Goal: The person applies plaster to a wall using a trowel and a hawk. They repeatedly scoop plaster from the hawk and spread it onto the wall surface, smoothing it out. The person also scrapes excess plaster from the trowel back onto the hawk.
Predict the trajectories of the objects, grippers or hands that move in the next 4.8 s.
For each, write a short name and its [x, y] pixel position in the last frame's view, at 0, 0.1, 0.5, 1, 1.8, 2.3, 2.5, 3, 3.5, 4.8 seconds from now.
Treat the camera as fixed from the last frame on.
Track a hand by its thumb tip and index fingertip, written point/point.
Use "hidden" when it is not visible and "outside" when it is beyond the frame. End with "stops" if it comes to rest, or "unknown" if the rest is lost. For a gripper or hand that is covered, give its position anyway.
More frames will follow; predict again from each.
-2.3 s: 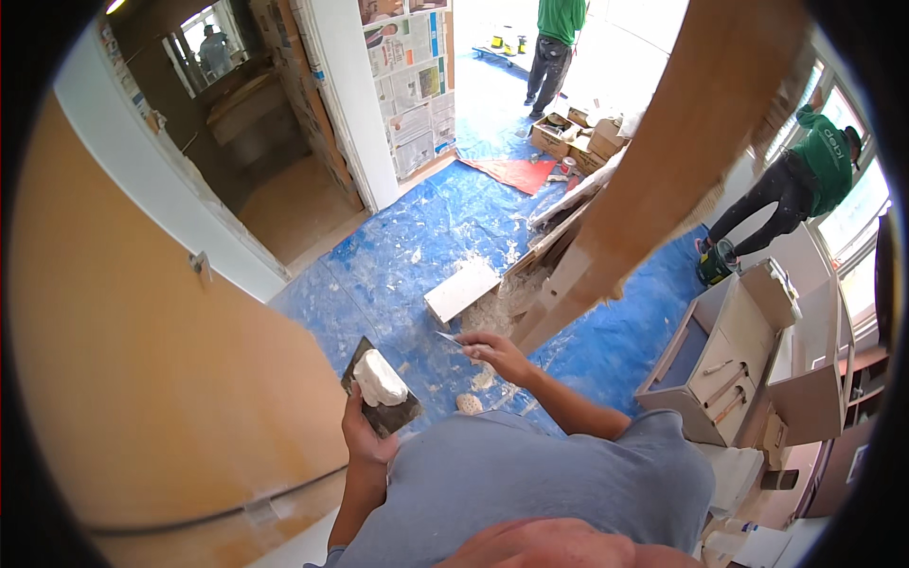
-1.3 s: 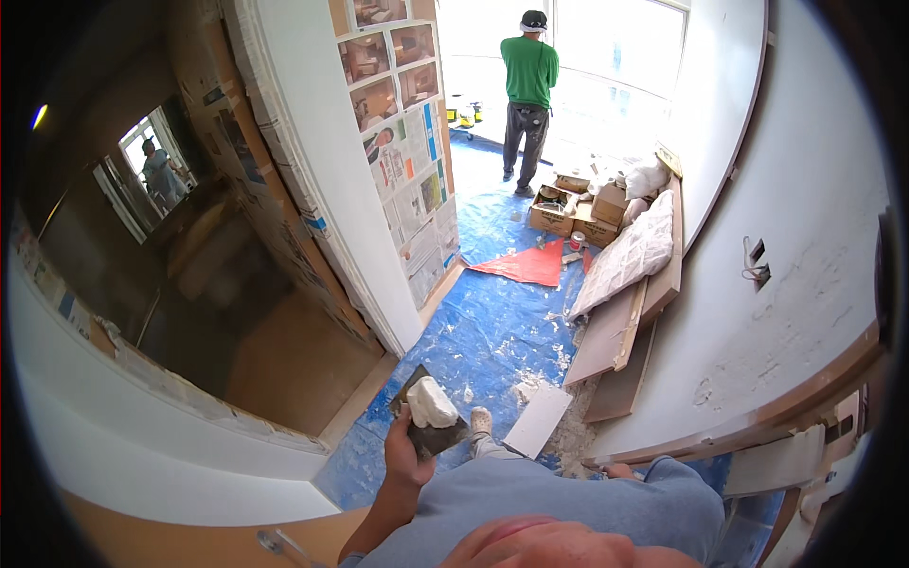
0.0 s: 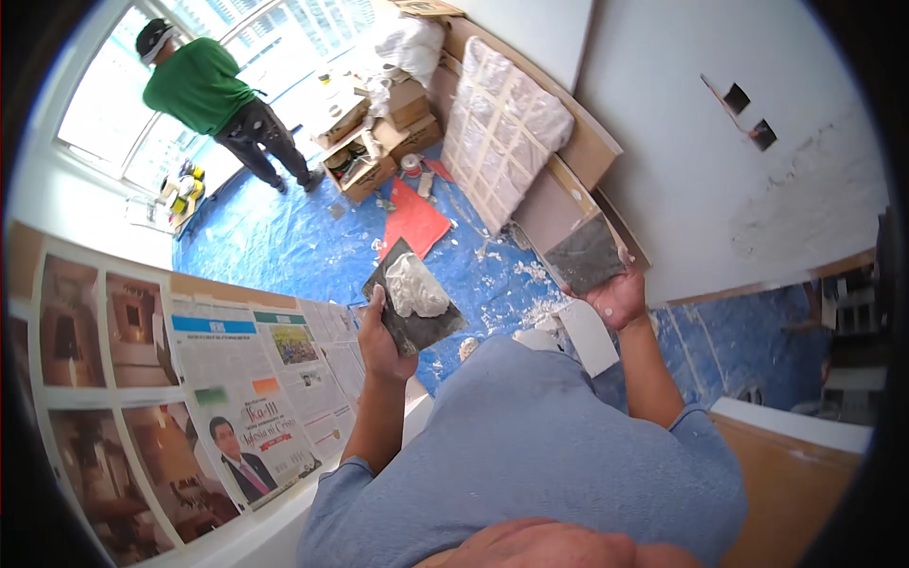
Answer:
square metal plate used as a plaster hawk: [413, 297] [424, 272] [521, 178] [580, 126] [593, 107] [590, 120] [599, 116] [576, 110] [561, 96] [581, 111]
flat steel plastering trowel blade: [585, 254] [611, 260] [653, 232] [654, 136] [643, 141] [724, 267] [734, 274] [742, 268] [727, 242] [722, 217]
left hand: [378, 288]/[401, 274] [392, 259]/[415, 247] [501, 149]/[522, 152] [583, 96]/[596, 117] [598, 85]/[605, 102] [594, 99]/[605, 116] [600, 100]/[614, 117] [580, 94]/[591, 109] [565, 80]/[574, 95] [583, 95]/[594, 110]
right hand: [627, 247]/[590, 238] [652, 259]/[619, 245] [673, 238]/[656, 223] [651, 168]/[644, 136] [634, 159]/[632, 140] [730, 273]/[730, 274] [741, 273]/[742, 279] [739, 257]/[742, 272] [724, 231]/[730, 250] [715, 207]/[720, 219]

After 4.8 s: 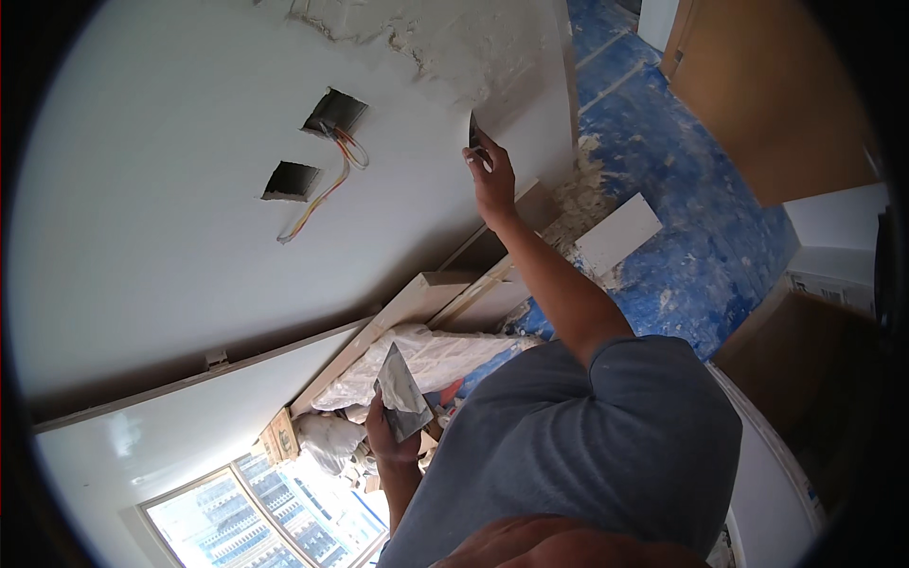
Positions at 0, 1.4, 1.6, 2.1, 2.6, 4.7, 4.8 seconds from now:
square metal plate used as a plaster hawk: [402, 393] [380, 410] [388, 414] [362, 403] [373, 399] [373, 407] [373, 407]
flat steel plastering trowel blade: [474, 135] [421, 329] [422, 315] [432, 329] [500, 231] [522, 112] [521, 111]
left hand: [380, 393]/[393, 376] [355, 413]/[360, 392] [366, 417]/[369, 399] [332, 407]/[335, 384] [339, 400]/[347, 378] [342, 411]/[351, 389] [342, 411]/[351, 388]
right hand: [466, 153]/[477, 135] [457, 304]/[411, 295] [463, 295]/[418, 286] [457, 331]/[427, 312] [503, 230]/[492, 213] [524, 118]/[528, 113] [524, 119]/[528, 115]

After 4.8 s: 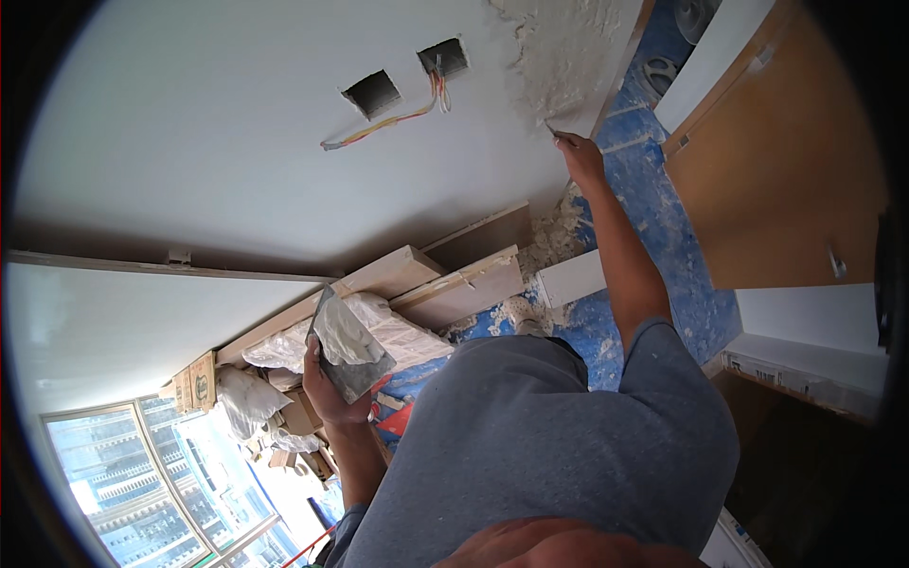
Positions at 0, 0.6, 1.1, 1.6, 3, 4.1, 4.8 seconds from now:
square metal plate used as a plaster hawk: [348, 345] [348, 349] [347, 349] [349, 352] [351, 356] [338, 363] [256, 441]
flat steel plastering trowel blade: [555, 132] [553, 132] [552, 132] [551, 141] [540, 144] [440, 267] [325, 322]
left hand: [312, 342]/[332, 319] [312, 344]/[331, 321] [311, 346]/[331, 322] [311, 347]/[332, 323] [311, 351]/[329, 327] [304, 371]/[319, 352] [275, 457]/[254, 442]
right hand: [557, 139]/[557, 138] [557, 138]/[558, 135] [558, 140]/[559, 139] [555, 147]/[556, 147] [546, 151]/[547, 150] [443, 242]/[434, 245] [314, 286]/[307, 311]

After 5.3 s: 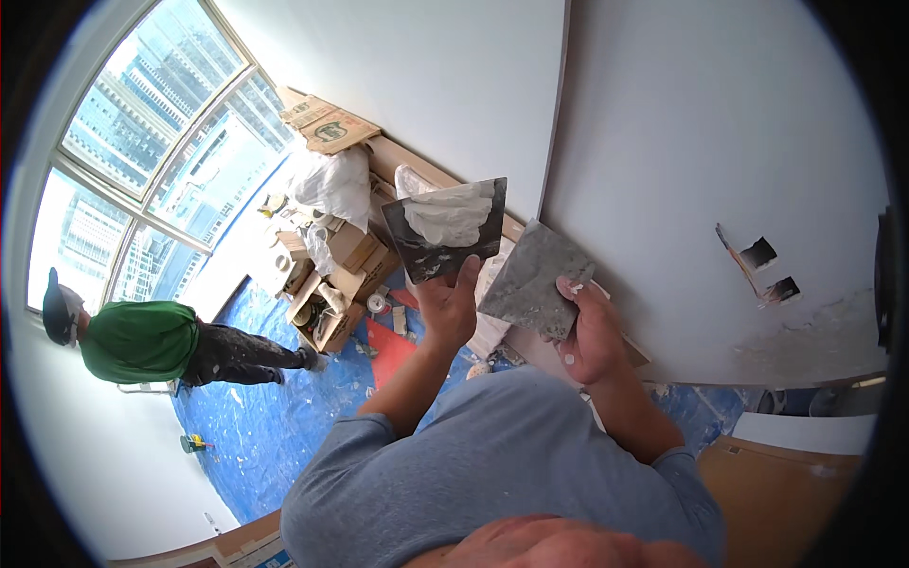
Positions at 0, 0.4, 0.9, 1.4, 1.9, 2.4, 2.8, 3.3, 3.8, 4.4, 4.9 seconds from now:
square metal plate used as a plaster hawk: [446, 227] [546, 274] [542, 272] [553, 276] [559, 296] [559, 300] [574, 313] [589, 372] [599, 329] [624, 362] [603, 330]
flat steel plastering trowel blade: [537, 281] [576, 294] [606, 277] [641, 262] [597, 314] [616, 320] [607, 301] [654, 333] [676, 372] [692, 392] [695, 402]
left hand: [475, 264]/[457, 230] [541, 291]/[548, 264] [535, 295]/[555, 280] [520, 253]/[538, 250] [545, 263]/[575, 272] [532, 269]/[559, 273] [551, 283]/[574, 290] [590, 328]/[611, 350] [596, 296]/[619, 307] [641, 324]/[648, 342] [602, 301]/[621, 313]
right hand: [567, 276]/[551, 279] [595, 286]/[581, 285] [633, 276]/[616, 265] [638, 295]/[646, 273] [587, 346]/[587, 304] [613, 340]/[616, 308] [586, 348]/[601, 319] [663, 348]/[640, 334] [675, 380]/[683, 363] [674, 417]/[671, 398] [695, 416]/[693, 397]

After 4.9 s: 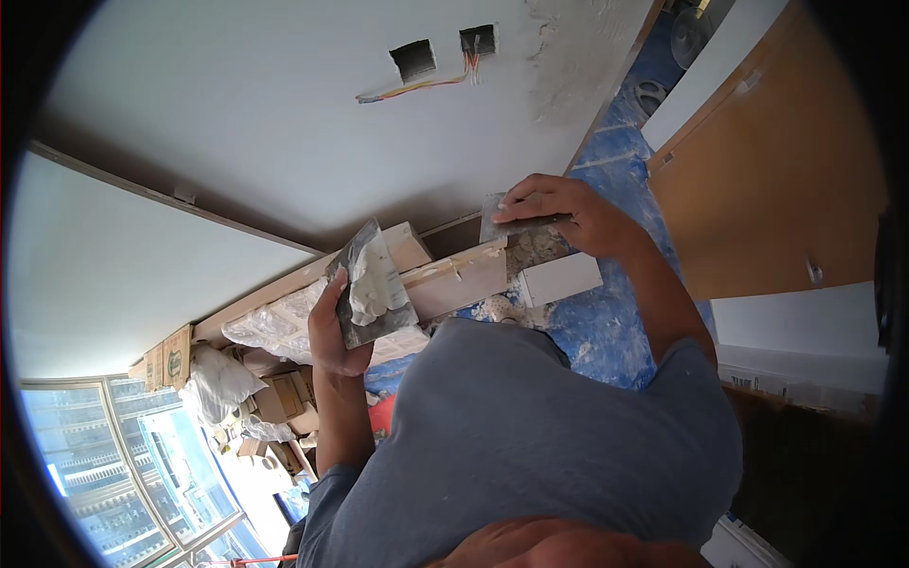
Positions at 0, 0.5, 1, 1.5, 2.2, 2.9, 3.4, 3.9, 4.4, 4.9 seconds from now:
square metal plate used as a plaster hawk: [371, 285] [365, 320] [350, 318] [338, 319] [336, 338] [352, 340] [377, 304] [438, 253] [397, 297] [395, 300]
flat steel plastering trowel blade: [520, 217] [598, 111] [596, 94] [560, 96] [591, 134] [603, 90] [632, 43] [493, 239] [553, 133] [588, 77]
left hand: [341, 275]/[367, 258] [338, 312]/[359, 297] [330, 313]/[349, 300] [318, 315]/[337, 301] [316, 333]/[333, 322] [330, 340]/[346, 324] [351, 295]/[371, 278] [406, 243]/[432, 230] [368, 295]/[386, 278] [366, 296]/[387, 281]
right hand: [539, 222]/[508, 219] [593, 129]/[600, 119] [588, 110]/[599, 95] [545, 114]/[569, 97] [586, 135]/[592, 135] [603, 85]/[602, 84] [633, 63]/[630, 56] [520, 245]/[501, 219] [568, 125]/[565, 123] [603, 66]/[599, 62]

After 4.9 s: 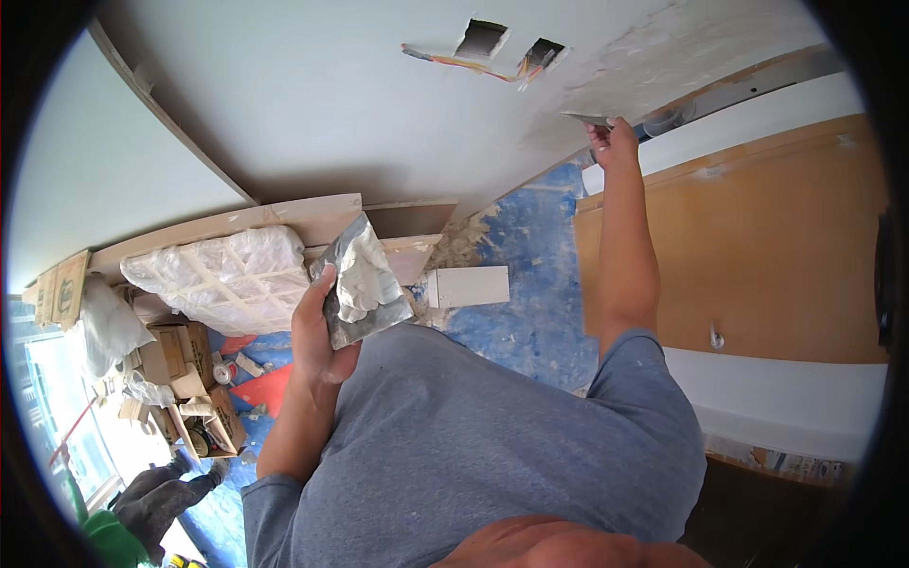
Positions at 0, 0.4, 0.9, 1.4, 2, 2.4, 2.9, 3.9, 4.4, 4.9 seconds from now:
square metal plate used as a plaster hawk: [359, 283] [386, 252] [436, 232] [428, 201] [419, 180] [340, 158] [375, 238] stops
flat steel plastering trowel blade: [589, 121] [665, 131] [494, 244] [583, 197] [546, 220] [639, 157] hidden [739, 19] [662, 69] hidden
left hand: [327, 271]/[354, 259] [350, 232]/[380, 221] [402, 205]/[437, 207] [391, 163]/[415, 170] [391, 156]/[411, 148] [297, 142]/[326, 120] [347, 224]/[367, 208] [344, 242]/[360, 226] [349, 242]/[365, 228] [346, 234]/[367, 221]
right hand: [609, 117]/[605, 112] [675, 149]/[678, 131] [502, 268]/[485, 229] [580, 227]/[574, 186] [561, 242]/[501, 252] [661, 180]/[643, 137] unknown

